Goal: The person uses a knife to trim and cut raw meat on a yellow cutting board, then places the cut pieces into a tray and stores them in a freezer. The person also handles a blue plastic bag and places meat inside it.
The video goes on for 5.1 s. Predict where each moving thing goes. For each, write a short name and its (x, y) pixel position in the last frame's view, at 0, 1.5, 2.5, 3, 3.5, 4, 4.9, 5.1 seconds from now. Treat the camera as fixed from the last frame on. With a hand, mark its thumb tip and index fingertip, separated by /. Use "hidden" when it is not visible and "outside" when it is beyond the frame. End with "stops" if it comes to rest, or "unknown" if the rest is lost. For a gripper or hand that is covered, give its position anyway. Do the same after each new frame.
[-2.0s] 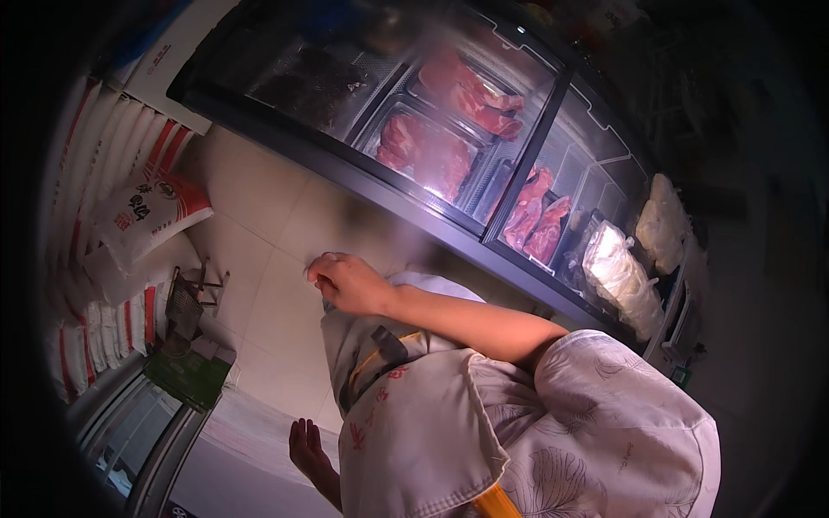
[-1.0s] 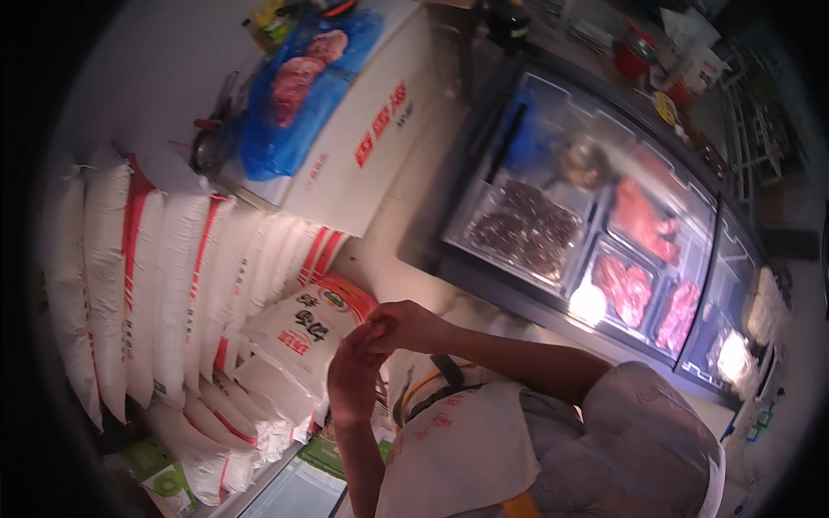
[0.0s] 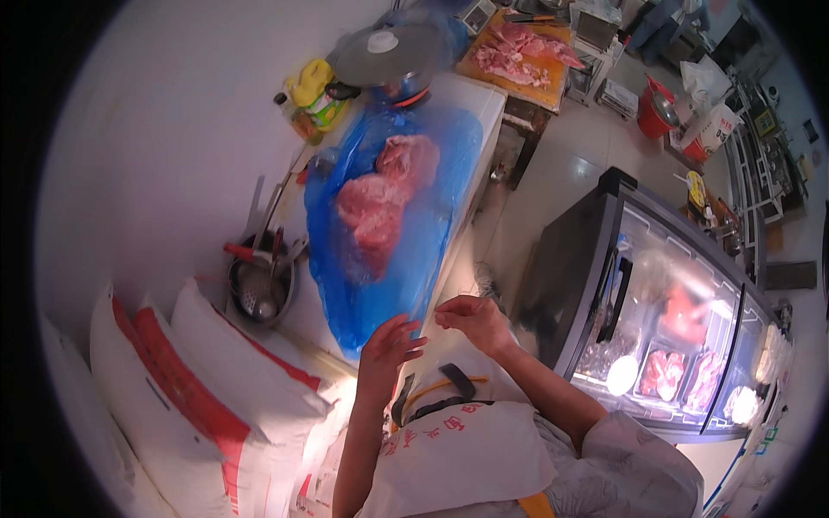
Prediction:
large slab of raw pork: (535, 44) (535, 44) (538, 47) (538, 56) (552, 40) (548, 26) (596, 15) (595, 17)
left hand: (403, 332)/(406, 317) (533, 24)/(527, 26) outside (536, 2)/(526, 7) outside outside outside outside
right hand: (439, 315)/(438, 314) (548, 17)/(547, 13) outside (562, 2)/(558, 4) outside outside outside outside

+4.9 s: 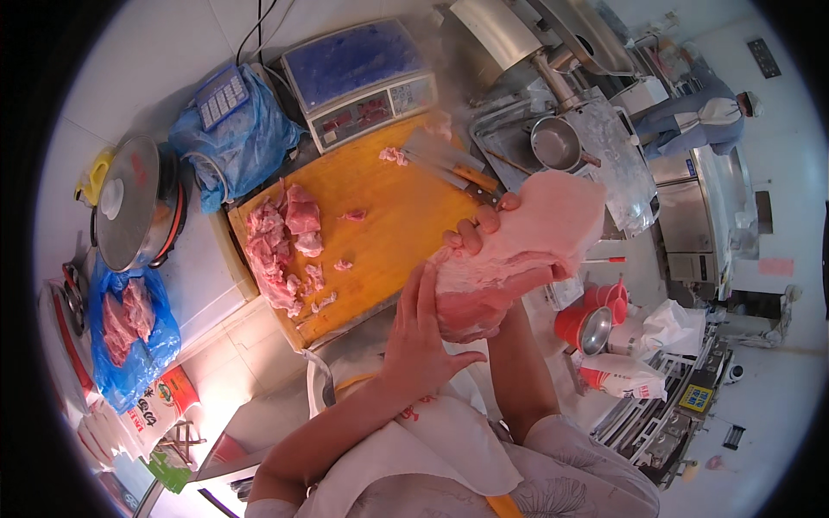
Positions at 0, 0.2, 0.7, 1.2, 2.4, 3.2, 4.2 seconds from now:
large slab of raw pork: (516, 253) (504, 254) (419, 225) (383, 223) (397, 219) (408, 210) (421, 204)
left hand: (476, 347)/(429, 267) (459, 331)/(418, 263) (423, 332)/(407, 278) (394, 309)/(392, 287) (399, 276)/(404, 260) (398, 250)/(403, 242) (391, 225)/(412, 233)
right hand: (540, 233)/(513, 207) (523, 236)/(491, 208) (428, 222)/(430, 196) (392, 220)/(386, 197) (419, 231)/(425, 210) (424, 259)/(435, 225) (462, 212)/(447, 218)

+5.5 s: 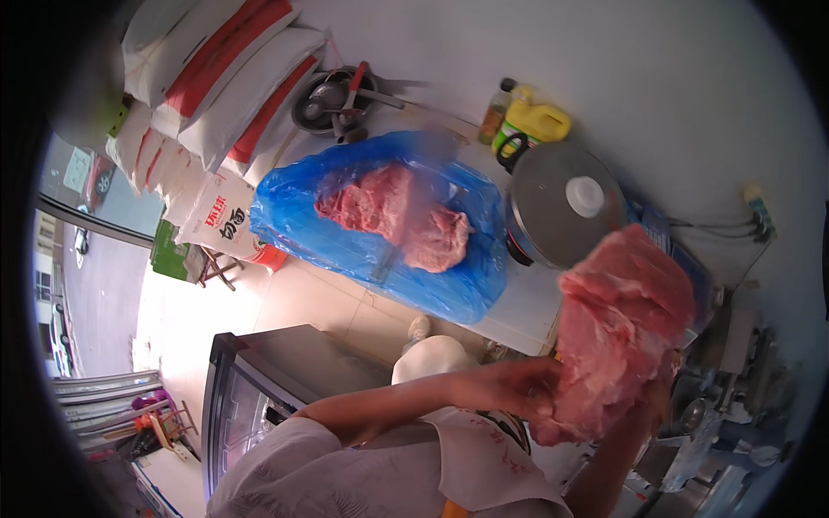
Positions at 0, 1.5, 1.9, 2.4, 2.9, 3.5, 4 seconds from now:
large slab of raw pork: (615, 334) (351, 106) (307, 167) (322, 167) hidden hidden hidden
blue plastic bag: (382, 227) (312, 180) (294, 154) (304, 162) (334, 169) (350, 162) (344, 155)
left hand: (542, 418)/(570, 383) (276, 129)/(282, 132) (270, 106)/(279, 107) (248, 219)/(265, 216) (262, 178)/(243, 149) (282, 201)/(291, 194) (298, 198)/(307, 200)
right hand: (652, 380)/(653, 329) (339, 156)/(347, 122) (303, 181)/(297, 169) (331, 178)/(328, 159) (380, 188)/(375, 172) (422, 190)/(419, 185) (413, 144)/(420, 139)

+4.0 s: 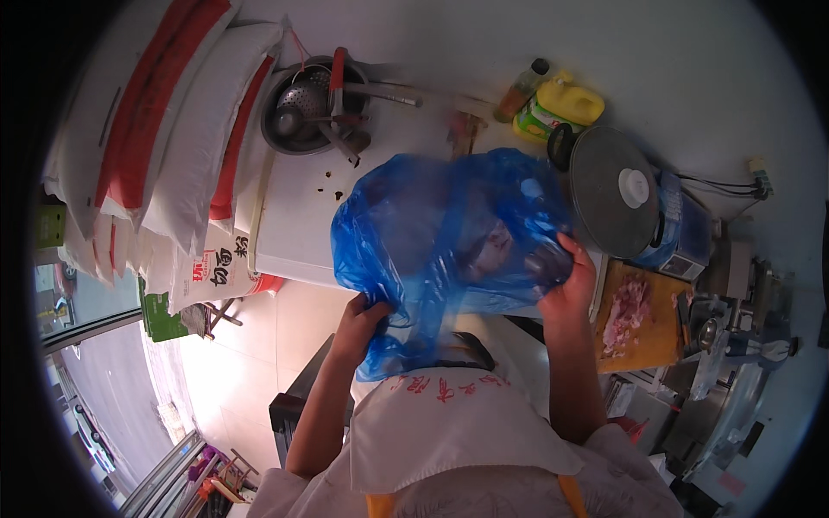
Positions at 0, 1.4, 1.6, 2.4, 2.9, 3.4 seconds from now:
blue plastic bag: (447, 246) (437, 225) (426, 241) (356, 260) (408, 336) (491, 354)
left hand: (386, 307)/(387, 298) (441, 261)/(444, 254) (435, 280)/(436, 270) (379, 291)/(393, 291) (460, 397)/(439, 380) (473, 497)/(473, 493)
right hand: (563, 234)/(557, 216) (494, 304)/(478, 283) (508, 230)/(521, 174) (403, 338)/(384, 275) (411, 354)/(419, 313) (466, 393)/(462, 356)

